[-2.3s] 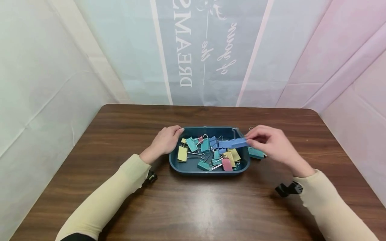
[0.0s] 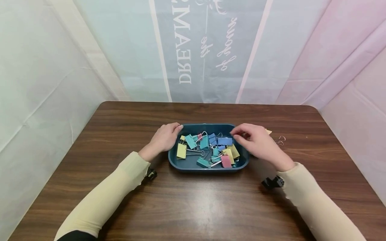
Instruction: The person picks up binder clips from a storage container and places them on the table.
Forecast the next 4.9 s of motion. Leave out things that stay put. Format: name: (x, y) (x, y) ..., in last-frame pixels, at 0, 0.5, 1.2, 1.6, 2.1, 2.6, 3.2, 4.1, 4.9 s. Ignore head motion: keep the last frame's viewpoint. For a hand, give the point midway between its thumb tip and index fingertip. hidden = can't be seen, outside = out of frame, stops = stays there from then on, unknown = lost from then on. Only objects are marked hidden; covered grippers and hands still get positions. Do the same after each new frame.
large teal binder clip: (191, 141) (191, 141) (191, 141) (190, 143) (190, 137) (204, 120) (244, 123) (259, 133) (258, 133)
right hand: (237, 136) (210, 138) (195, 137) (192, 145) (192, 139) (207, 121) (248, 124) (264, 136) (252, 125)

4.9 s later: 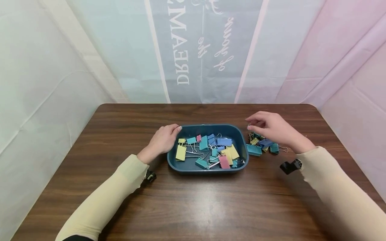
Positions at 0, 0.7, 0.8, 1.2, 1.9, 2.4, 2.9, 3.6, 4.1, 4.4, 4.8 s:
small yellow binder clip: (182, 141) (182, 141) (182, 141) (182, 141) (183, 142) (183, 143) (183, 139) (188, 132) (202, 119) (219, 117) (252, 125)
right hand: (251, 125) (206, 126) (202, 128) (193, 136) (182, 146) (183, 148) (185, 143) (191, 136) (208, 122) (226, 119) (260, 128)

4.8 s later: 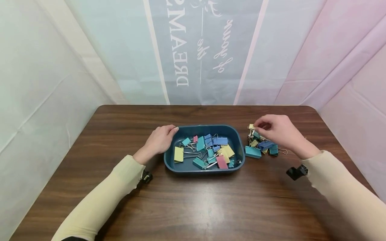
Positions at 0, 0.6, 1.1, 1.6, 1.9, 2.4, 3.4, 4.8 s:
small yellow binder clip: (252, 127) (262, 134) (263, 135) hidden hidden hidden hidden hidden
small teal binder clip: (186, 141) (186, 141) (186, 141) (186, 141) (186, 141) (186, 141) (188, 140) (258, 136)
right hand: (259, 129) (270, 141) (267, 137) (236, 122) (210, 119) (186, 130) (186, 141) (260, 137)

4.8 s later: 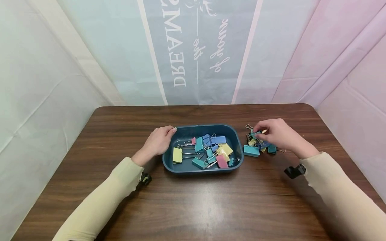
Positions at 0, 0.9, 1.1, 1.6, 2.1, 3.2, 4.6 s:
large yellow binder clip: (177, 155) (177, 155) (177, 155) (177, 155) (177, 155) (180, 154) (234, 123)
right hand: (259, 136) (249, 133) (236, 136) (201, 138) (187, 141) (183, 152) (242, 122)

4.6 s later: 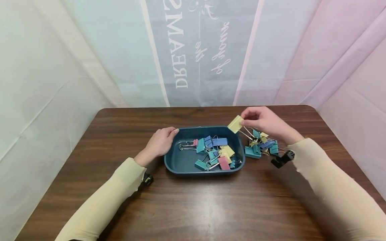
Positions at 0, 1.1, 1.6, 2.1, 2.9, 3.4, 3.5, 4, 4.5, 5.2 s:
large yellow binder clip: (236, 124) (251, 136) (242, 141) hidden hidden hidden hidden hidden hidden hidden
left hand: (180, 133) (180, 132) (180, 133) (181, 133) (182, 130) (190, 134) (194, 136) (199, 142) (200, 146) (201, 145)
right hand: (243, 123) (258, 133) (255, 130) (233, 127) (226, 127) stops

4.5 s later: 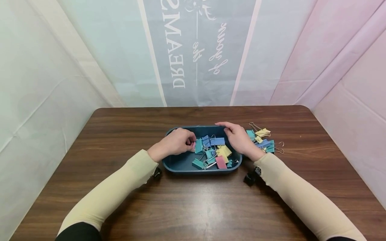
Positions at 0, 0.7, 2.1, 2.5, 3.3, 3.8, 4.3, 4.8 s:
small pink binder clip: (194, 145) (194, 143) (159, 140) stops
left hand: (198, 146) (198, 145) (161, 143) (161, 141) (185, 136) (203, 144) stops

